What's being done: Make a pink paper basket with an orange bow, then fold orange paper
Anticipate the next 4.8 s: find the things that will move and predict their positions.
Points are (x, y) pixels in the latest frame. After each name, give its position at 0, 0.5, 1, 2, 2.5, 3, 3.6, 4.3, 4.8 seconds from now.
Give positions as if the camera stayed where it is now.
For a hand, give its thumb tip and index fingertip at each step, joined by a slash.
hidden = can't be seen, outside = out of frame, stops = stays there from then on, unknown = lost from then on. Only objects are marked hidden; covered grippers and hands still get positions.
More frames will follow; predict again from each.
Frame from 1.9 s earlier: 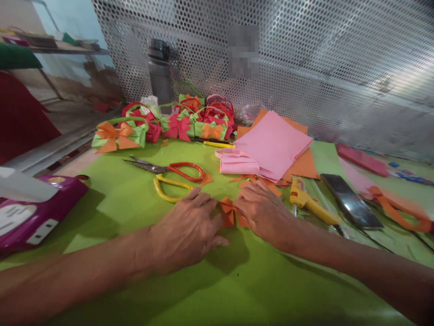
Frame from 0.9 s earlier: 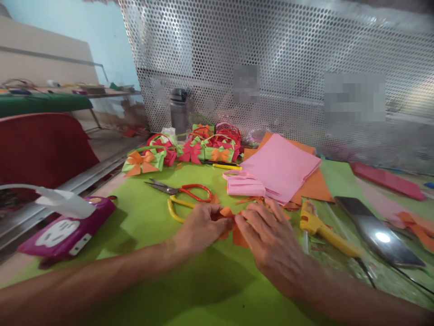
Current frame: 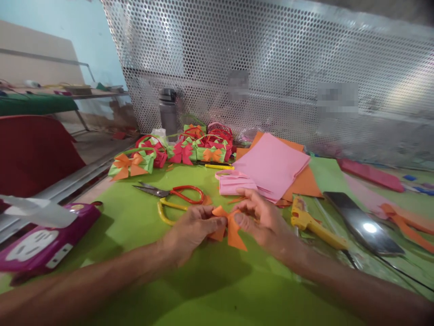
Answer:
orange paper bow: (228, 225) (231, 226) (228, 224) (228, 243) stops
left hand: (234, 224)/(229, 224) (242, 230)/(229, 230) (239, 228)/(229, 225) (212, 184)/(214, 193) (215, 172)/(214, 176) (227, 182)/(222, 185) (218, 180)/(215, 177) (223, 188)/(219, 179) unknown
right hand: (234, 215)/(234, 193) (238, 225)/(231, 197) (238, 223)/(231, 196) (248, 189)/(252, 200) (263, 164)/(263, 176) (247, 181)/(249, 185) (250, 179)/(256, 170) (243, 186)/(250, 170) (235, 202)/(247, 171)

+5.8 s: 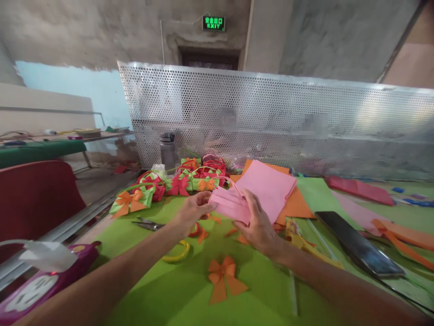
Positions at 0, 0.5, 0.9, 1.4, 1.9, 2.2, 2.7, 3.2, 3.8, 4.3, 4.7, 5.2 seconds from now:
pink paper basket: (230, 205) (229, 209) (231, 210) (229, 213) (229, 215) (228, 214) (227, 214) (227, 214) (229, 215) (225, 216) (226, 209) (228, 208)
left hand: (219, 205)/(216, 197) (224, 216)/(225, 206) (229, 220)/(228, 206) (233, 226)/(233, 210) (233, 227)/(234, 213) (231, 226)/(233, 209) (228, 219)/(228, 213) (227, 219)/(226, 210) (233, 225)/(231, 214) (225, 211)/(227, 211) (215, 204)/(220, 203) (222, 210)/(222, 202)
right hand: (237, 218)/(244, 189) (235, 223)/(238, 192) (235, 216)/(239, 206) (235, 219)/(237, 221) (235, 221)/(237, 226) (236, 223)/(236, 228) (236, 222)/(235, 216) (242, 211)/(236, 207) (238, 214)/(237, 218) (234, 220)/(232, 211) (246, 202)/(246, 191) (240, 205)/(238, 203)

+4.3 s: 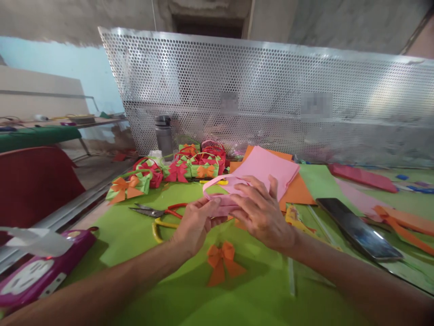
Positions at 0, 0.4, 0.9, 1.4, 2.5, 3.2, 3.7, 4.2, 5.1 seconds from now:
pink paper basket: (223, 203) (224, 196) (226, 194) (225, 194) (221, 195) (220, 198) (219, 201) (221, 193) (222, 197)
left hand: (223, 198)/(226, 198) (213, 190)/(218, 189) (220, 197)/(220, 189) (217, 193)/(219, 188) (218, 194)/(216, 192) (218, 195)/(218, 192) (223, 199)/(222, 193) (217, 194)/(216, 189) (221, 196)/(218, 192)
right hand: (233, 207)/(231, 198) (246, 189)/(246, 177) (240, 191)/(238, 190) (243, 199)/(236, 184) (241, 199)/(241, 201) (239, 205)/(232, 197) (239, 207)/(231, 203) (246, 191)/(253, 176) (237, 196)/(234, 192)

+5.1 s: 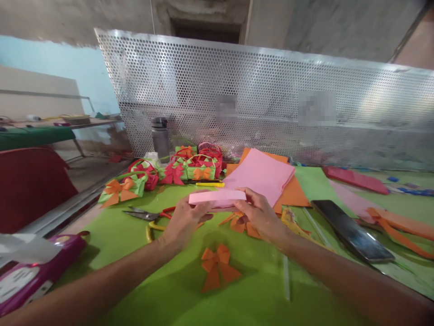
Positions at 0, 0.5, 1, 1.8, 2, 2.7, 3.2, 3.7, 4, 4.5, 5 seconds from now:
pink paper basket: (218, 200) (220, 198) (216, 201) (215, 205) (218, 205) (214, 202) (211, 200) (212, 201) (218, 214) (218, 218) (216, 220)
left hand: (216, 199)/(214, 195) (222, 204)/(216, 194) (222, 207)/(221, 196) (219, 214)/(221, 186) (208, 195)/(217, 184) (205, 188)/(206, 187) (201, 188)/(201, 186) (205, 192)/(201, 188) (216, 204)/(213, 200) (215, 201)/(215, 205) (219, 210)/(218, 206)
right hand: (232, 199)/(229, 194) (232, 196)/(233, 202) (226, 209)/(230, 207) (230, 200)/(222, 205) (230, 201)/(224, 206) (227, 205)/(228, 199) (226, 215)/(229, 182) (229, 209)/(236, 177) (234, 206)/(232, 205) (232, 210)/(230, 213) (226, 220)/(225, 216)

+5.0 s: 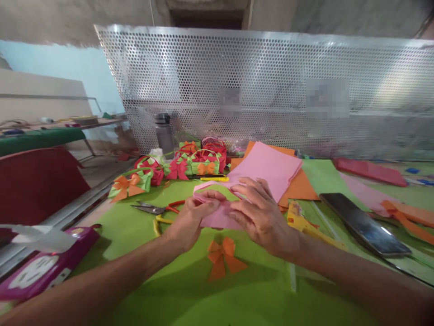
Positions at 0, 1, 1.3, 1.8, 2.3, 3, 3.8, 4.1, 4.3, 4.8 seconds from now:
pink paper basket: (220, 213) (219, 213) (220, 211) (219, 210) (217, 212) (225, 201) (224, 208) (223, 211) (224, 214) (226, 217)
left hand: (223, 203)/(222, 199) (225, 205)/(226, 207) (224, 203)/(225, 201) (225, 208)/(226, 201) (225, 202)/(224, 197) (231, 225)/(227, 186) (229, 222)/(230, 197) (219, 221)/(225, 212) (220, 225)/(228, 214) (229, 235)/(231, 205)
right hand: (230, 213)/(229, 209) (236, 215)/(232, 219) (232, 216)/(235, 221) (231, 215)/(235, 217) (225, 223)/(226, 201) (230, 213)/(227, 188) (228, 219)/(223, 191) (238, 203)/(232, 196) (238, 205)/(233, 208) (231, 210)/(236, 210)

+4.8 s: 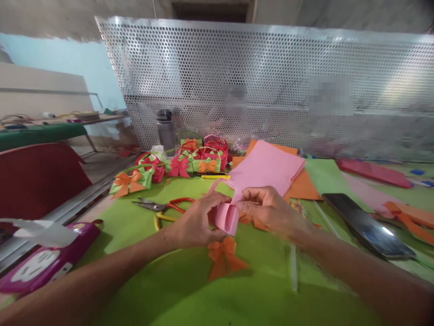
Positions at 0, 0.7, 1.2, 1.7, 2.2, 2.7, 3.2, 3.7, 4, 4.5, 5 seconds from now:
pink paper basket: (227, 216) (223, 210) (224, 202) (224, 203) (223, 201) (221, 205) (227, 212) (229, 210) (227, 209) (225, 207) (229, 210)
left hand: (230, 234)/(232, 203) (233, 230)/(232, 201) (225, 213)/(229, 184) (232, 218)/(232, 188) (236, 218)/(232, 190) (235, 221)/(232, 192) (232, 225)/(236, 203) (226, 224)/(236, 199) (225, 223)/(232, 197) (228, 223)/(229, 188) (231, 221)/(237, 202)
right hand: (232, 209)/(237, 209) (239, 199)/(235, 200) (235, 210)/(232, 187) (244, 205)/(233, 197) (238, 210)/(234, 206) (239, 204)/(233, 206) (235, 206)/(233, 199) (248, 203)/(237, 201) (251, 206)/(238, 206) (236, 212)/(237, 212) (228, 225)/(229, 227)

